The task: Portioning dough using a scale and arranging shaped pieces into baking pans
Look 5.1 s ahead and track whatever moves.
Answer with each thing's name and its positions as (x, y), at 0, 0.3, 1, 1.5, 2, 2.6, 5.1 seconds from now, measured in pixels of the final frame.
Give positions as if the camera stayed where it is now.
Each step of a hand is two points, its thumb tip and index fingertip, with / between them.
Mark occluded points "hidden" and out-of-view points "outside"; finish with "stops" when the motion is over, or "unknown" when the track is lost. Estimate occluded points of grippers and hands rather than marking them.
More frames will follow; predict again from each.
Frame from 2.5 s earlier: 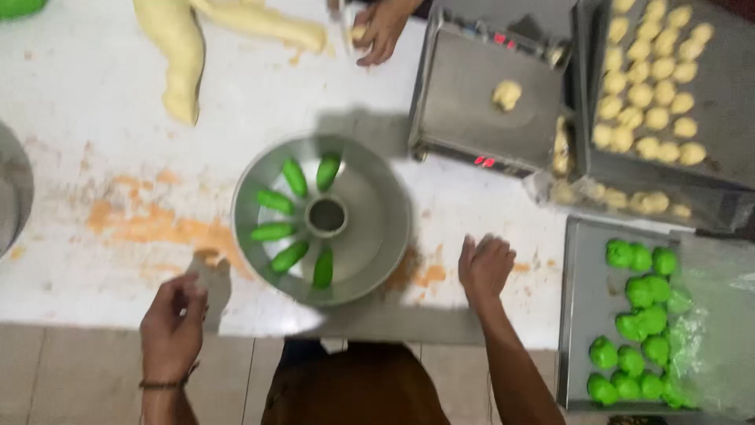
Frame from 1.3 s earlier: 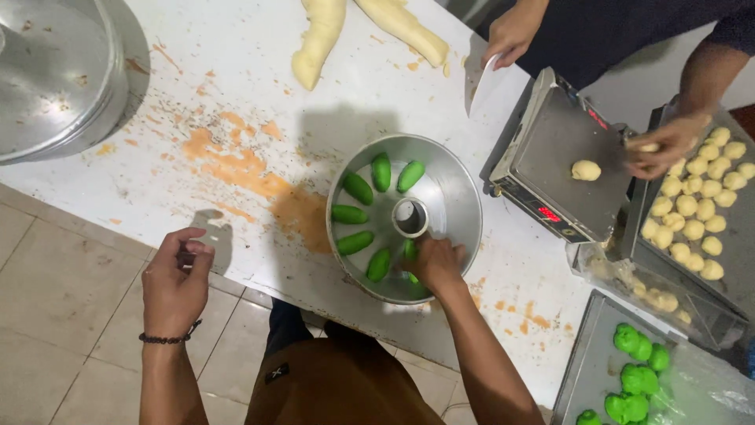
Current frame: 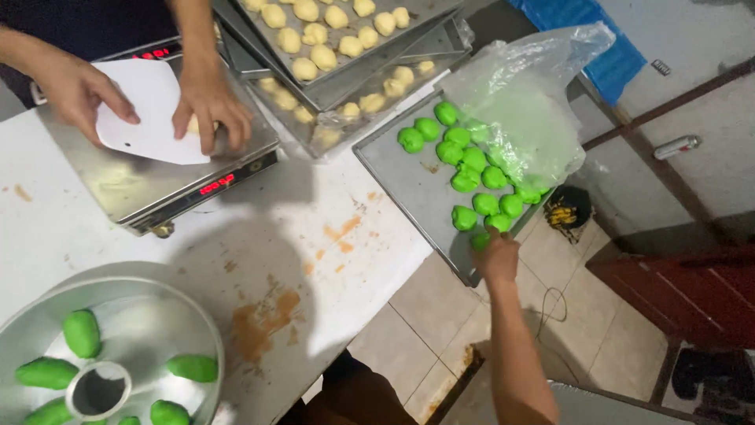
green dough piece: (480, 240) (476, 241) (386, 268) (308, 291) (287, 278) (292, 302) (116, 317)
right hand: (467, 248)/(482, 230) (459, 253)/(473, 242) (324, 256)/(329, 248) (295, 285)/(310, 268) (282, 282)/(301, 262) (299, 314)/(301, 292) (388, 235)/(394, 215)

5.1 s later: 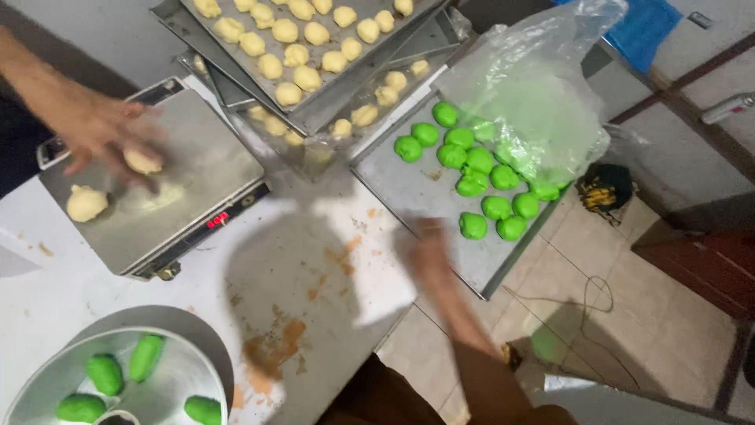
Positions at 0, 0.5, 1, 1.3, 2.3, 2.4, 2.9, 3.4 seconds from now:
green dough piece: hidden (344, 289) hidden hidden hidden (293, 326) (198, 394) (179, 376)
right hand: (397, 252)/(402, 230) (344, 295)/(346, 278) (320, 268)/(322, 275) (306, 301)/(311, 284) (285, 326)/(296, 312) (296, 346)/(299, 329) (226, 395)/(201, 386) (202, 404)/(201, 383)

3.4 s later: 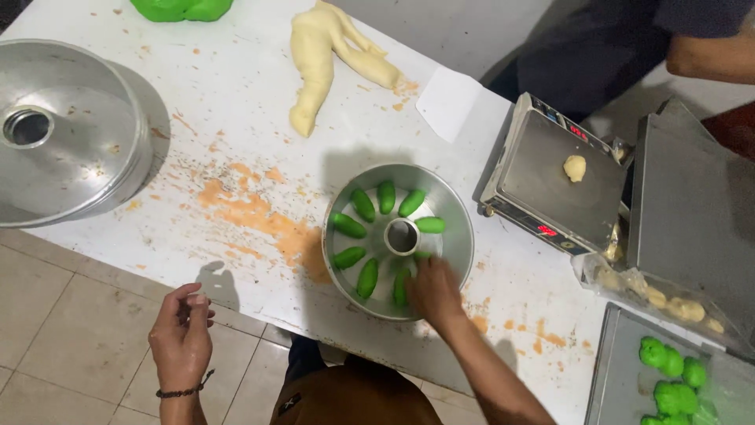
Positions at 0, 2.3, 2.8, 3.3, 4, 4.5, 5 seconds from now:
aluminium tube pan: (399, 241) (399, 241) (375, 246) (362, 242) (358, 244) (356, 238) (355, 236)
green dough piece: (422, 256) (360, 287) stops
green dough piece: (652, 352) (529, 364) (530, 354) (532, 342) (507, 320) (508, 296) (458, 327)
left hand: (200, 299)/(202, 289) (282, 235)/(272, 217) (282, 286)/(280, 278) (283, 262)/(279, 253) (278, 265)/(275, 253) (276, 261)/(271, 257) (279, 258)/(273, 254)
right hand: (408, 282)/(419, 273) (482, 354)/(520, 337) (509, 325)/(522, 327) (508, 341)/(517, 342) (472, 317)/(479, 330) (468, 304)/(488, 303) (455, 336)/(461, 319)

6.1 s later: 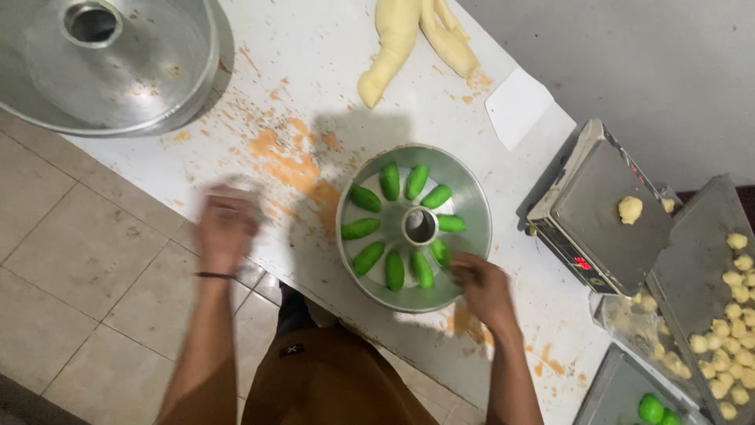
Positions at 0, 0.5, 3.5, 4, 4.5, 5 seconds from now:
aluminium tube pan: (414, 228) (377, 209) hidden (305, 116) stops
aluminium tube pan: (97, 47) (81, 29) hidden hidden (410, 245) (441, 252)
left hand: (244, 206)/(245, 205) (86, 136)/(72, 108) unknown
right hand: (462, 269)/(455, 258) (412, 269)/(411, 264) (524, 417)/(541, 400) (502, 336)/(509, 334) (531, 346)/(538, 343) (512, 313)/(518, 324)

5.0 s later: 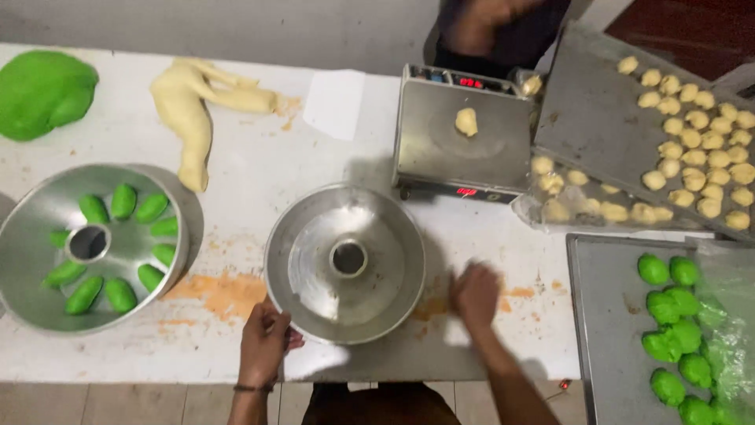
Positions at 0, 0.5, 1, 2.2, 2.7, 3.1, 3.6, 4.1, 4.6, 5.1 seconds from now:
green dough piece: hidden hidden (449, 300) (365, 300) stops
green dough piece: (668, 387) (668, 387) (668, 387) hidden (525, 331) hidden hidden hidden (436, 299) (410, 303)
right hand: (453, 270)/(468, 277) (437, 289)/(449, 294) (438, 315)/(454, 296) (584, 328)/(597, 329) (508, 336)/(519, 315) (458, 306)/(464, 295) (469, 269)/(477, 270) (443, 264)/(470, 263) (416, 308)/(440, 303) (404, 324)/(408, 302)

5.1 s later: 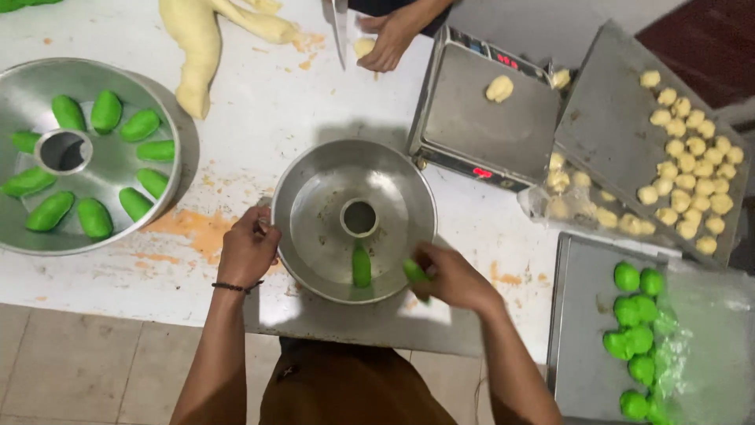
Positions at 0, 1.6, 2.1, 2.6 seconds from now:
aluminium tube pan: (355, 221) (365, 233) stops
green dough piece: (416, 275) (369, 284) stops
green dough piece: (618, 344) hidden (483, 288) hidden
left hand: (269, 226)/(275, 223) (232, 240)/(219, 208) unknown
right hand: (410, 295)/(415, 274) (483, 281)/(490, 270) (480, 281)/(492, 269) (455, 260)/(463, 270)

